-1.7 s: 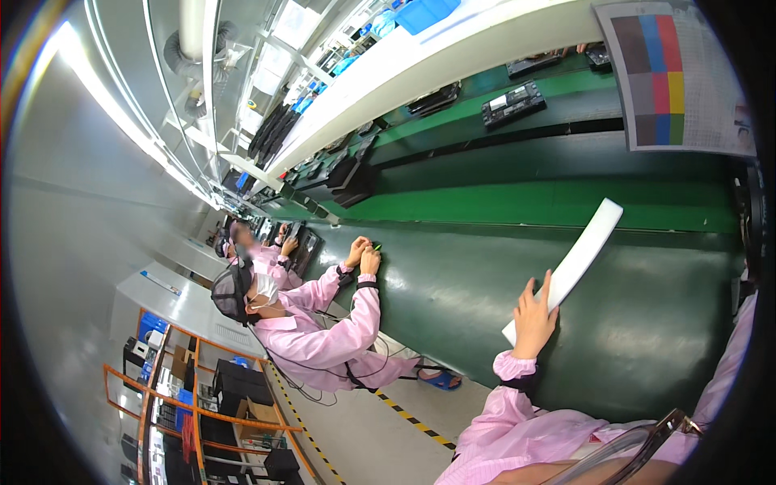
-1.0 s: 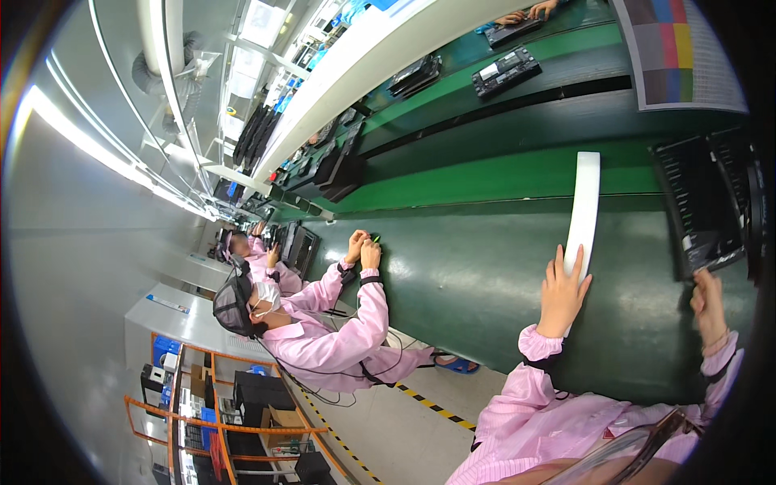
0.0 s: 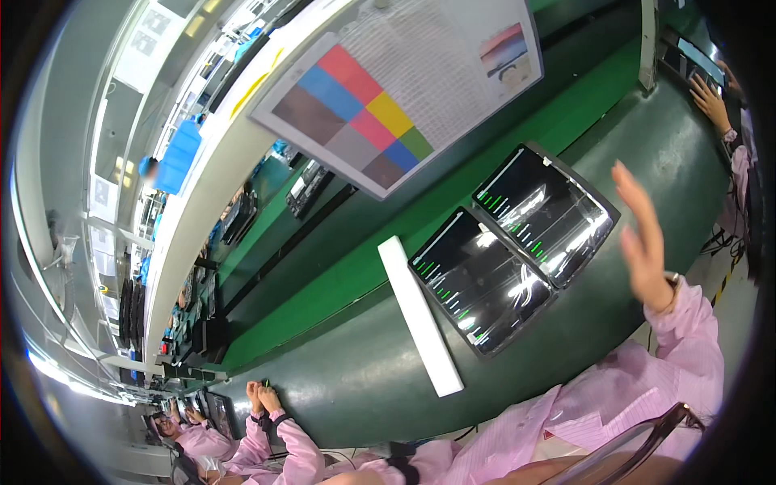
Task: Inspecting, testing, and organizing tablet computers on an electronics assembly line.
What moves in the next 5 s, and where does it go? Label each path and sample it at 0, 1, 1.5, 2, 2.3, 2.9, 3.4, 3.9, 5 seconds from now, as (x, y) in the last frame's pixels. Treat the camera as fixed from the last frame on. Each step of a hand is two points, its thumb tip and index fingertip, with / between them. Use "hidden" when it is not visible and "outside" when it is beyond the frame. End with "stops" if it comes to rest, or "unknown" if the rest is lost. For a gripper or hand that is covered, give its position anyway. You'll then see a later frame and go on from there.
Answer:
white foam strip: (420, 318) (424, 299) (416, 297) (418, 312) (390, 346) (520, 288) (520, 289) (519, 289) (589, 223)
left hand: (275, 417)/(271, 416) (438, 346)/(416, 333) (444, 331)/(426, 312) (441, 363)/(412, 348) (430, 373)/(405, 363) (478, 385)/(467, 366) (481, 390)/(467, 370) (479, 393)/(467, 374) (560, 344)/(559, 316)
right hand: (617, 238)/(612, 206) (589, 241)/(585, 210) (549, 261)/(542, 229) (556, 287)/(550, 256) (521, 364)/(513, 344) (562, 344)/(558, 349) (562, 344)/(558, 349) (562, 342)/(555, 346) (638, 269)/(630, 250)

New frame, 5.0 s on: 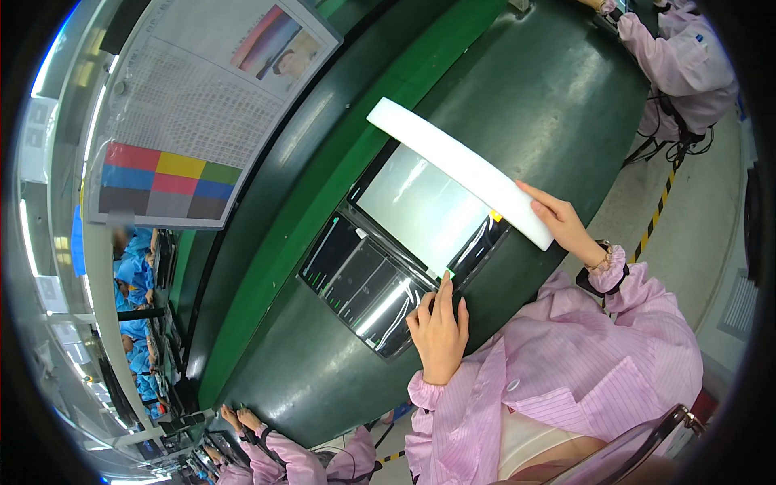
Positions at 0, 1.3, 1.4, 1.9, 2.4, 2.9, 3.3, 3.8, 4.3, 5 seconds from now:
white foam strip: (468, 167) (475, 127) stops
black tablet: (366, 286) (366, 286) (366, 286) (366, 286) (371, 282) (355, 294) (366, 304) (387, 319) (325, 290) (243, 183)
left hand: (461, 306)/(448, 280) (345, 331)/(325, 314) (344, 327)/(324, 310) (343, 322)/(317, 309) (358, 330)/(340, 316) (327, 345)/(329, 318) (337, 362)/(334, 337) (358, 372)/(356, 344) (312, 371)/(301, 336) (308, 289)/(303, 283)
right hand: (536, 207)/(522, 187) (413, 214)/(392, 194) (410, 217)/(392, 197) (417, 279)/(397, 243) (417, 279)/(395, 246) (412, 288)/(398, 252) (389, 254)/(374, 228) (397, 255)/(374, 234) (371, 254)/(359, 270) (280, 118)/(276, 142)

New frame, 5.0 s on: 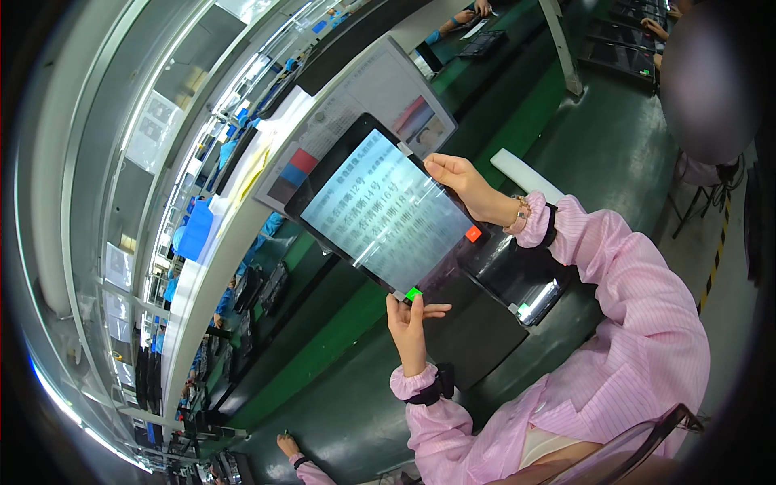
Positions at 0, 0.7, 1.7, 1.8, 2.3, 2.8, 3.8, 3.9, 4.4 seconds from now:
black tablet: (388, 209) (394, 222) (382, 218) (382, 216) (383, 215) (411, 247) (425, 271) stops
left hand: (418, 299)/(413, 296) (402, 295)/(389, 286) (418, 303)/(409, 295) (417, 301)/(408, 293) (411, 301)/(397, 287) (372, 287)/(383, 295) (464, 374)/(397, 361) stops
right hand: (429, 165)/(423, 181) (438, 182)/(430, 197) (421, 172)/(413, 187) (422, 171)/(412, 187) (423, 170)/(413, 187) (459, 202)/(451, 217) (505, 234)/(483, 247) (504, 235)/(482, 248) (497, 237)/(479, 249)

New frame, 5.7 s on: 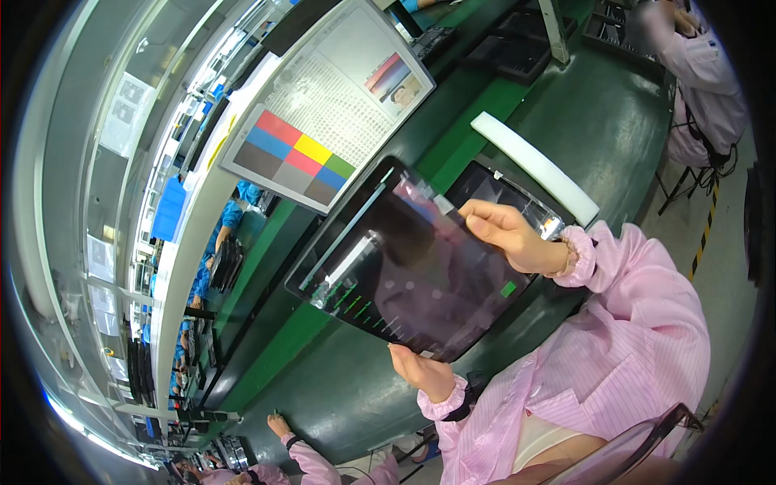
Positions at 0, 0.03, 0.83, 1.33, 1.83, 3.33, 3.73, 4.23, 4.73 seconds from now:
black tablet: (409, 263) (409, 266) (437, 286) stops
black tablet: (509, 206) (509, 206) (509, 206) (517, 201) (523, 196) (402, 227) (361, 170) (358, 168) (375, 199)
left hand: (412, 352)/(392, 333) (408, 352)/(393, 333) (398, 331)/(403, 323) (476, 277)/(474, 269) (468, 257)/(476, 251) (383, 315)/(378, 297) (407, 274)/(396, 259) (395, 265)/(392, 254) (375, 280)/(349, 264)
right hand: (470, 220)/(451, 230) (466, 215)/(444, 228) (530, 193)/(521, 177) (536, 195)/(521, 182) (533, 190)/(522, 185) (445, 176)/(435, 194) (403, 117)/(390, 133) (395, 120)/(385, 135) (437, 145)/(422, 157)

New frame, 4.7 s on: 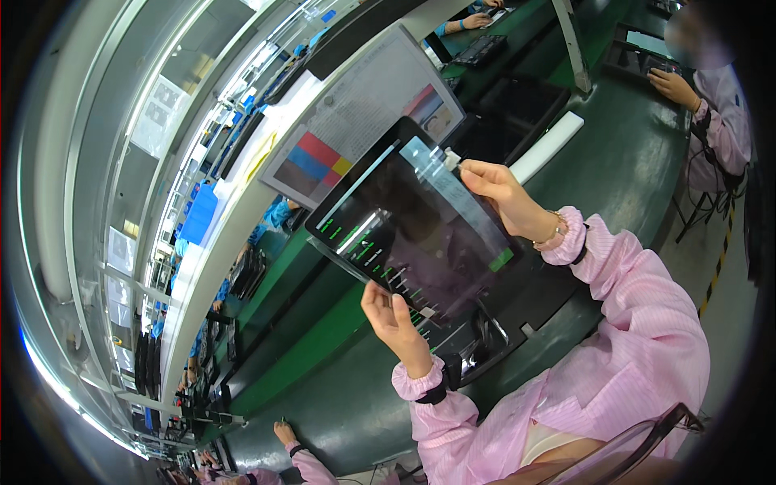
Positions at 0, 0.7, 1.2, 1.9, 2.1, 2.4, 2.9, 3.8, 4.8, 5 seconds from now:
black tablet: (470, 339) (470, 339) (470, 339) (470, 339) (470, 339) (470, 339) (470, 339) (470, 339) (333, 388) (315, 390)
black tablet: (415, 224) (437, 239) (430, 255) (430, 256) (430, 257) (430, 257) (432, 258) (520, 267) (375, 369) (348, 376)
black two-slot tray: (507, 303) (507, 303) (507, 303) (507, 303) (507, 303) (507, 303) (507, 303) (507, 303) (355, 376) (333, 370)
left hand: (400, 298)/(376, 282) (439, 330)/(387, 316) (463, 363)/(405, 349) (464, 362)/(405, 349) (463, 362)/(403, 349) (459, 362)/(400, 353) (457, 363)/(399, 355) (487, 315)/(495, 301) (423, 411)/(416, 402) (399, 411)/(388, 401)
right hand: (466, 175)/(452, 186) (507, 199)/(492, 205) (504, 215)/(482, 219) (497, 212)/(478, 220) (497, 213)/(478, 222) (496, 213)/(478, 223) (501, 214)/(479, 223) (566, 167)/(543, 165) (410, 359)/(408, 341) (454, 343)/(431, 314)

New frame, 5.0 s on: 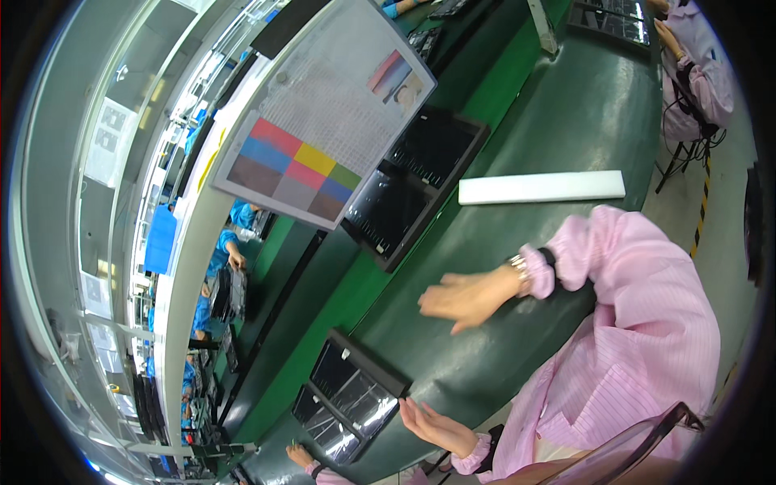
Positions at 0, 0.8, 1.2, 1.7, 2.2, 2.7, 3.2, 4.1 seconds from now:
white foam strip: (542, 187) (578, 122) (556, 119) (538, 161) (545, 194) (548, 157) (548, 157) (577, 163)
black tray with two tablets: (410, 182) (402, 193) (407, 205) (448, 291) (472, 289) (490, 259) stops
left hand: (417, 415)/(401, 406) (369, 272)/(358, 268) (399, 294)/(382, 297) (464, 399)/(448, 407) (466, 405)/(428, 391) (435, 338)/(418, 322) (438, 336)/(422, 324) (502, 367)/(442, 356)
right hand: (459, 332)/(428, 305) (577, 137)/(556, 114) (569, 135)/(552, 112) (538, 170)/(520, 150) (552, 203)/(528, 187) (541, 197)/(518, 179) (518, 215)/(492, 203) (598, 187)/(586, 159)

